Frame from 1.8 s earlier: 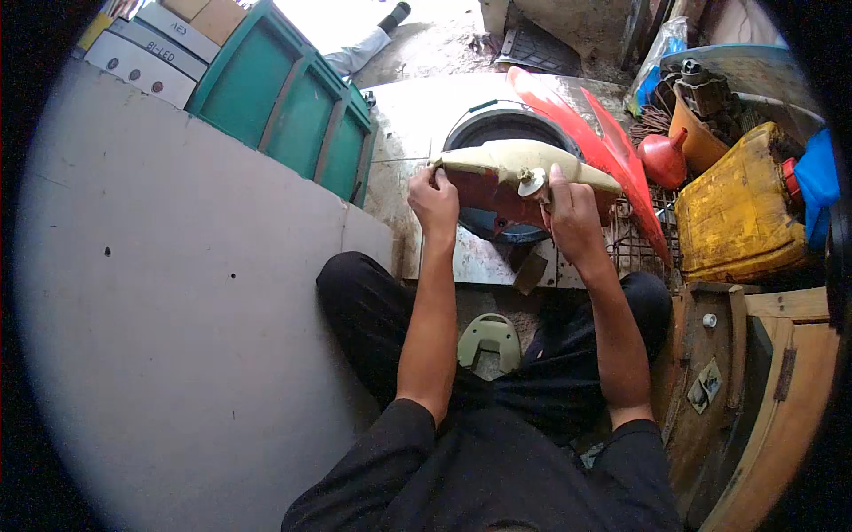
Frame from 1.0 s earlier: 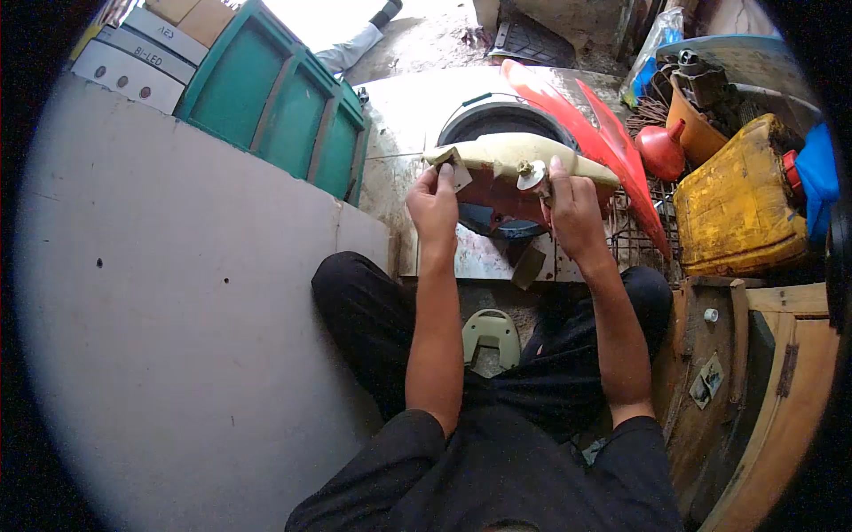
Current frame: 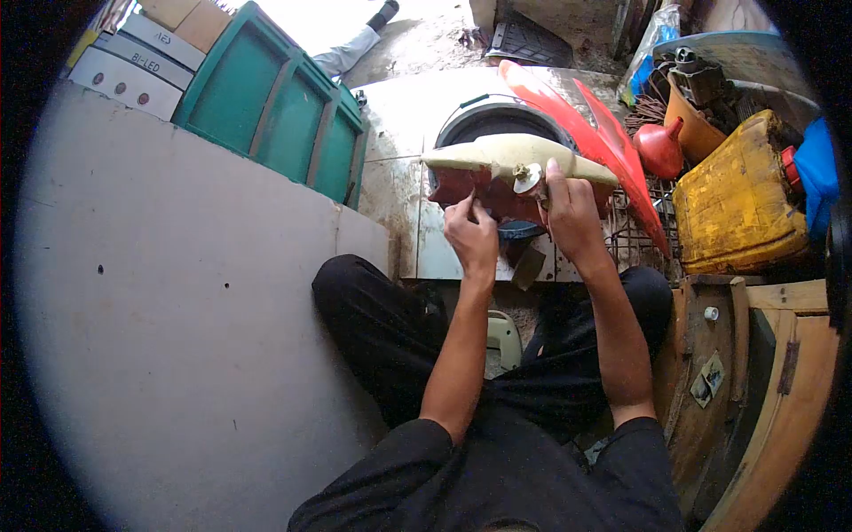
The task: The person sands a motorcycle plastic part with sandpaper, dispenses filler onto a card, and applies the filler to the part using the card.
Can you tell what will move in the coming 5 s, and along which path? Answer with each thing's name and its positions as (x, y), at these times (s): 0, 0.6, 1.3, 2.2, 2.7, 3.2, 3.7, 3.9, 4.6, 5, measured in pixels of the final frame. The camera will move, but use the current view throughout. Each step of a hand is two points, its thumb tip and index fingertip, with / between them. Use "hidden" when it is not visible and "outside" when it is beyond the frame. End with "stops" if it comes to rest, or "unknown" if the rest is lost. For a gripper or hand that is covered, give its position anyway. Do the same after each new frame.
small filler spreader card: (474, 194) (479, 170) (478, 163) (439, 158) (477, 184) (475, 178) (490, 195) (477, 207) (484, 211) (439, 187)
red and white filler tube: (530, 182) (529, 181) (535, 180) (535, 179) (535, 178) (536, 177) (535, 177) (534, 177) (555, 184) (552, 209)
left hand: (474, 200)/(469, 191) (469, 178)/(466, 166) (479, 171)/(475, 162) (437, 162)/(435, 155) (473, 184)/(480, 176) (473, 183)/(473, 177) (492, 204)/(489, 191) (480, 215)/(477, 203) (479, 215)/(481, 206) (432, 186)/(434, 181)
right hand: (544, 189)/(548, 157) (542, 186)/(545, 160) (544, 198)/(547, 158) (542, 198)/(545, 158) (549, 189)/(548, 157) (545, 199)/(549, 163) (548, 192)/(552, 158) (550, 191)/(553, 157) (556, 200)/(566, 165) (552, 222)/(562, 184)

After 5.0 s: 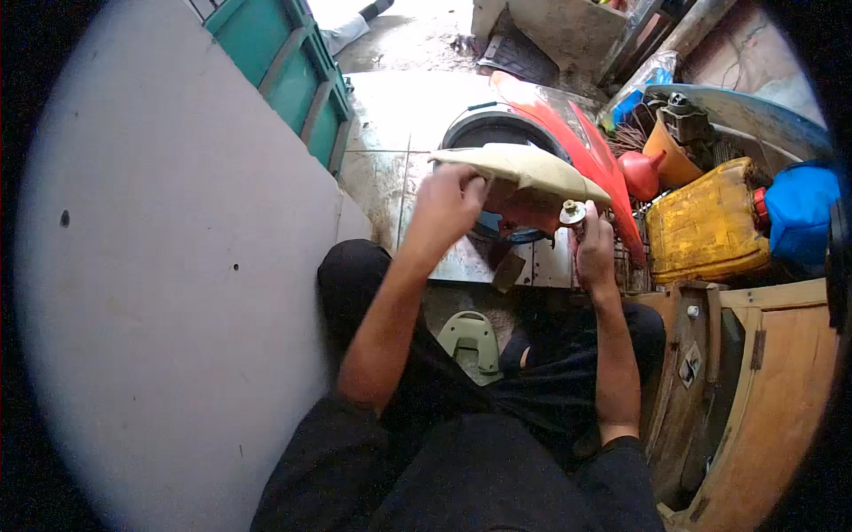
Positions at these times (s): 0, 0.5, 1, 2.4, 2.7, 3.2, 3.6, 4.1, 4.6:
small filler spreader card: (482, 184) (490, 202) (504, 210) (510, 219) (496, 186) (510, 175) (520, 169) (519, 174) (514, 168)
red and white filler tube: (574, 217) (540, 219) (533, 224) (530, 225) (541, 216) (601, 220) (584, 232) (576, 234) (577, 233)
left hand: (478, 181)/(475, 176) (483, 195)/(486, 188) (501, 202)/(506, 200) (505, 206)/(513, 212) (495, 181)/(494, 180) (507, 177)/(501, 174) (519, 176)/(514, 168) (521, 181)/(516, 175) (510, 173)/(505, 165)
right hand: (569, 228)/(588, 197) (546, 226)/(555, 197) (544, 208)/(543, 223) (546, 204)/(549, 233) (549, 212)/(558, 235) (575, 219)/(584, 234) (566, 223)/(567, 230) (561, 224)/(559, 227) (560, 223)/(558, 228)

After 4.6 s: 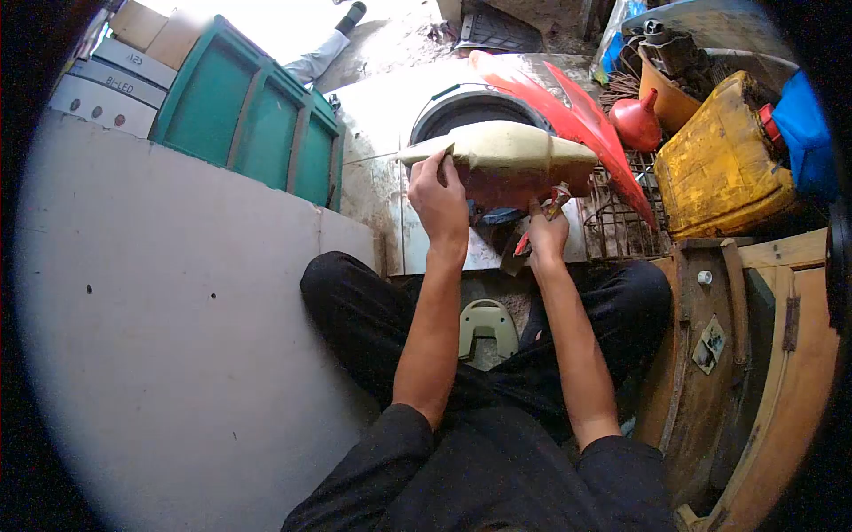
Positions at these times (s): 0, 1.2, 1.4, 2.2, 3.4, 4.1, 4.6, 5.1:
small filler spreader card: (449, 152) (442, 164) (445, 155) (436, 172) (463, 147) (429, 160) (471, 147) (448, 166)
left hand: (444, 158)/(439, 151) (439, 166)/(436, 160) (445, 163)/(439, 155) (439, 182)/(434, 174) (462, 152)/(460, 149) (434, 168)/(431, 166) (467, 153)/(466, 153) (448, 164)/(453, 163)

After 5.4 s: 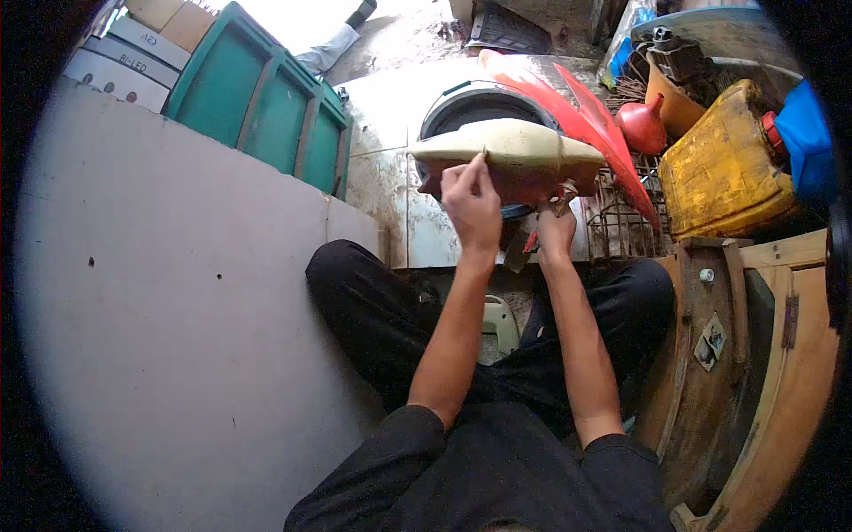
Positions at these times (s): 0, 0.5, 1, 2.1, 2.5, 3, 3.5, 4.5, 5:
small filler spreader card: (483, 157) (450, 154) (482, 155) (469, 172) (455, 149) (482, 182) (483, 177) (481, 184) (451, 161)
left hand: (483, 167)/(479, 155) (451, 164)/(449, 154) (480, 160)/(478, 153) (463, 187)/(462, 176) (452, 158)/(451, 149) (475, 178)/(476, 172) (476, 190)/(481, 175) (472, 183)/(473, 173) (454, 173)/(448, 161)

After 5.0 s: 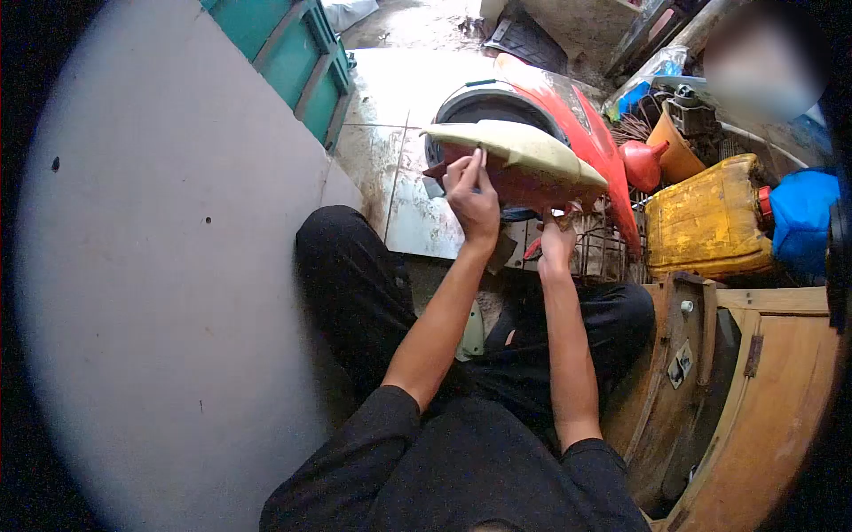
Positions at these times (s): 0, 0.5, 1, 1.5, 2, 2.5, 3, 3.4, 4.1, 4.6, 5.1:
small filler spreader card: (481, 152) (451, 152) (504, 172) (487, 180) (474, 201) (491, 216) stops
red and white filler tube: (563, 217) (564, 218) (564, 217) (568, 211) (542, 219) (543, 217) (529, 222) (524, 225) (517, 229) stops
left hand: (481, 164)/(477, 151) (457, 161)/(457, 151) (492, 182)/(500, 172) (479, 181)/(482, 172) (473, 195)/(476, 188) (488, 211)/(491, 209) (490, 204)/(493, 203) stops
right hand: (546, 207)/(552, 207) (543, 207)/(551, 209) (546, 206)/(554, 207) (554, 199)/(546, 220) (519, 207)/(522, 228) (519, 205)/(521, 225) (509, 212)/(517, 229) (504, 221)/(511, 233) (499, 225)/(504, 233) stops

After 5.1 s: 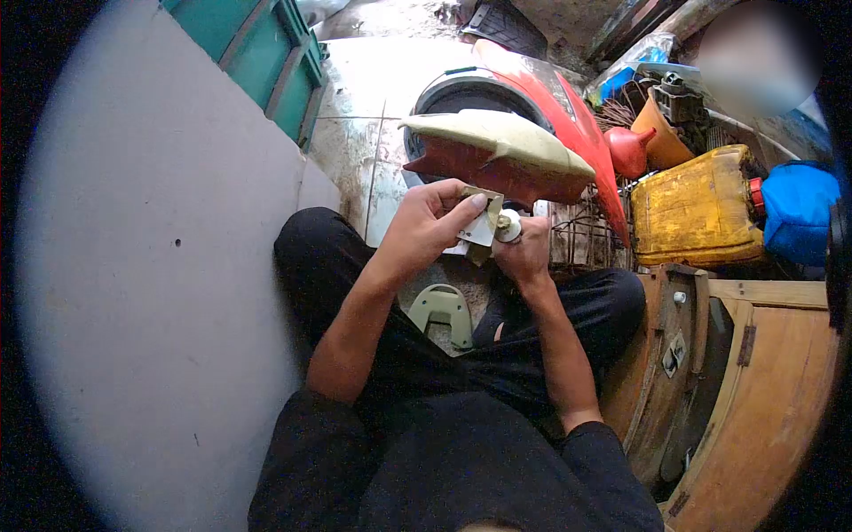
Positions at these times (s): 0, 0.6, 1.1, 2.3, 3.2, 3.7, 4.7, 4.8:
small filler spreader card: (482, 215) (481, 216) (453, 180) (452, 170) (442, 153) (461, 156) (434, 143) (442, 142)
red and white filler tube: (507, 226) (505, 225) (519, 206) (516, 207) (517, 206) (517, 207) (505, 210) (505, 211)
left hand: (482, 201)/(486, 208) (481, 202)/(486, 206) (455, 172)/(460, 174) (446, 172)/(442, 165) (439, 151)/(438, 144) (451, 152)/(454, 143) (434, 136)/(435, 133) (438, 134)/(440, 131)
right hand: (485, 224)/(494, 230) (489, 222)/(500, 226) (510, 210)/(517, 206) (514, 220)/(517, 200) (514, 221)/(519, 200) (515, 222)/(520, 197) (510, 223)/(508, 203) (509, 221)/(508, 201)

